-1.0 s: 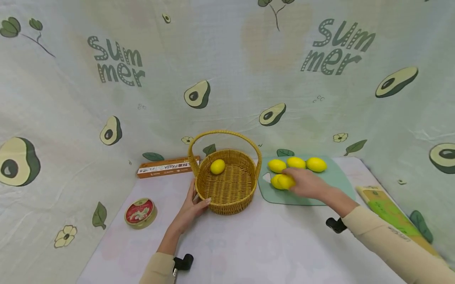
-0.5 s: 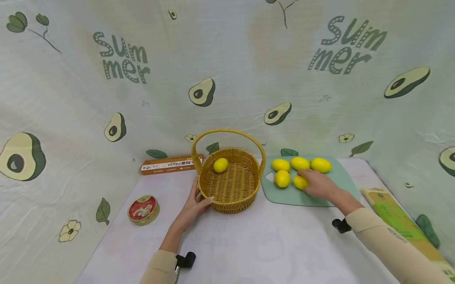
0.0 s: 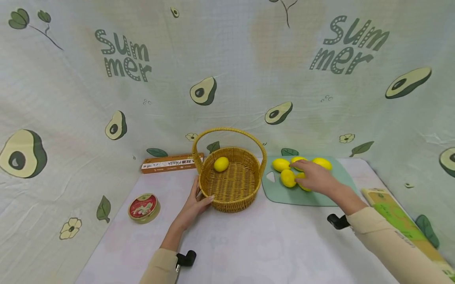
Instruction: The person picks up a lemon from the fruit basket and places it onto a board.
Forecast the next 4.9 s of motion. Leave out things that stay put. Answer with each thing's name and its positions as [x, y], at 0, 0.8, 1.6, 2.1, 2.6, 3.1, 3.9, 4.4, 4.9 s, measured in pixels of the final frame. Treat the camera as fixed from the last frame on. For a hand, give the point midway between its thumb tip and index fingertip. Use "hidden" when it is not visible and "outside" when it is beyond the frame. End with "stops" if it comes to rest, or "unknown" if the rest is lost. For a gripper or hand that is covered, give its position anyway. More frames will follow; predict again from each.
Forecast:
yellow lemon: [221, 164] [221, 164] [219, 164] [217, 169] [222, 182] [232, 190] [251, 182] [278, 186] [319, 183]
right hand: [296, 174] [245, 177] [224, 165] [218, 169] [221, 184] [231, 192] [251, 185] [279, 187] [320, 184]

